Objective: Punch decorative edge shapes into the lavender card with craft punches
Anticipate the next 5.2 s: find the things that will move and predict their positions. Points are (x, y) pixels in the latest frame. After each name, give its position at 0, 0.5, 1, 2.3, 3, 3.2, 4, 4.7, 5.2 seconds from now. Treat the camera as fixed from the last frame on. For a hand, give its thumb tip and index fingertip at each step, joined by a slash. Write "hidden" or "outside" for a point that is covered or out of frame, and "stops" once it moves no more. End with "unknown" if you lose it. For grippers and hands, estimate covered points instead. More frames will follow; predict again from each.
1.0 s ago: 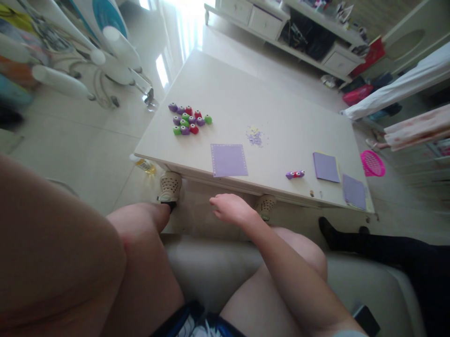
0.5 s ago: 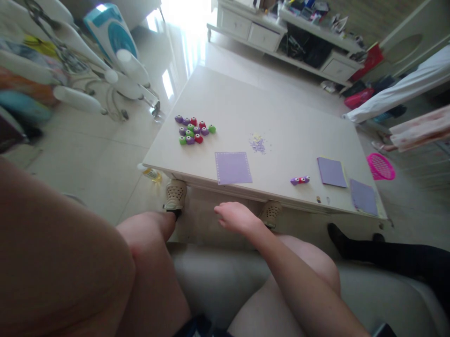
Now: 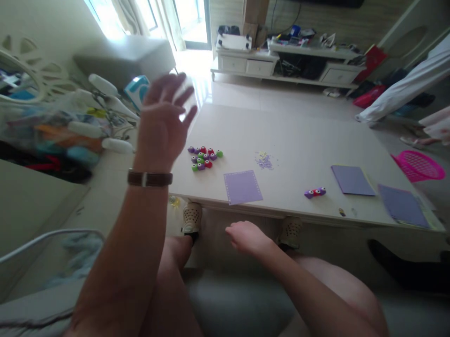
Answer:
green craft punch: (195, 168) (194, 166) (224, 173) (270, 189) (265, 195) stops
left hand: (169, 115)/(179, 96) (194, 173)/(195, 166) (228, 176)/(226, 165) (247, 203)/(254, 195) (245, 201)/(251, 202) stops
right hand: (234, 240)/(231, 239) (237, 234)/(233, 233) (260, 199)/(255, 194) (265, 193)/(265, 190) (270, 197)/(263, 194) (268, 197)/(264, 196) stops

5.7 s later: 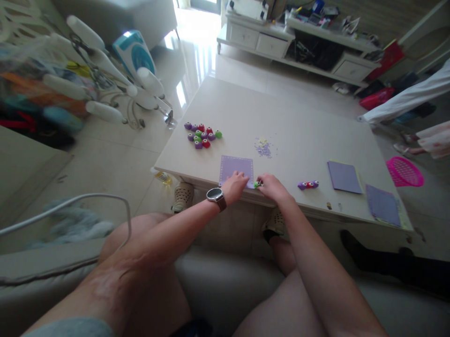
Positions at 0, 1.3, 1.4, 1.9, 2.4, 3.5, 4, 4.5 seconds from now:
green craft punch: (257, 184) (258, 186) (257, 186) (255, 184) (253, 184) (260, 183) (267, 180) (267, 181)
right hand: (261, 187)/(256, 186) (263, 189)/(256, 187) (262, 189)/(256, 188) (258, 188)/(254, 186) (252, 187)/(252, 183) (260, 180)/(264, 182) (268, 184)/(264, 180) (264, 186)/(257, 182)

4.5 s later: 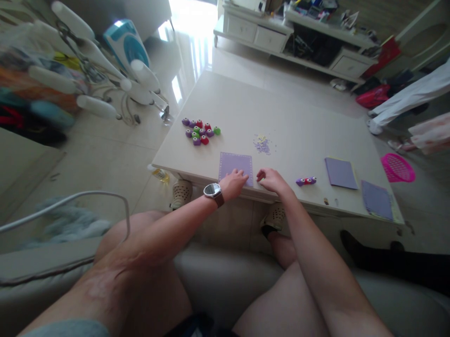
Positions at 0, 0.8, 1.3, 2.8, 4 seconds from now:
green craft punch: (266, 178) (268, 180) hidden (296, 178) (296, 178)
purple craft punch: (197, 141) (197, 141) (197, 141) (238, 164) (263, 173)
left hand: (239, 185)/(246, 183) (239, 185)/(246, 184) (239, 187)/(246, 184) (232, 169)/(238, 168) (250, 180)/(259, 171)
right hand: (263, 182)/(256, 179) (270, 182)/(264, 180) (285, 180)/(287, 180) (260, 185)/(258, 179) (264, 177)/(258, 175)

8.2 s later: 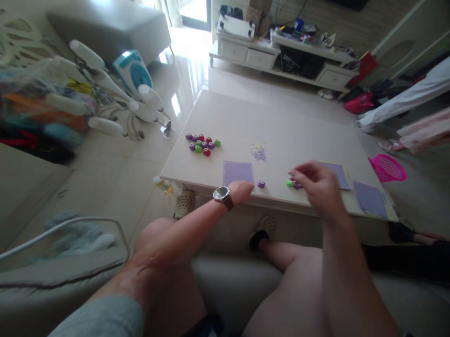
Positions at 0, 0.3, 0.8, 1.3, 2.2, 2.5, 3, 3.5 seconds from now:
purple craft punch: (262, 184) (263, 182) (261, 183) (259, 184) (254, 188) stops
left hand: (247, 194)/(250, 194) (243, 194)/(248, 193) (241, 198)/(245, 194) (237, 191)/(243, 192) (236, 189)/(238, 194) stops
right hand: (286, 173)/(286, 172) (259, 184)/(257, 181) (261, 183)/(255, 179) (259, 185)/(254, 184) (255, 189)/(249, 190) stops

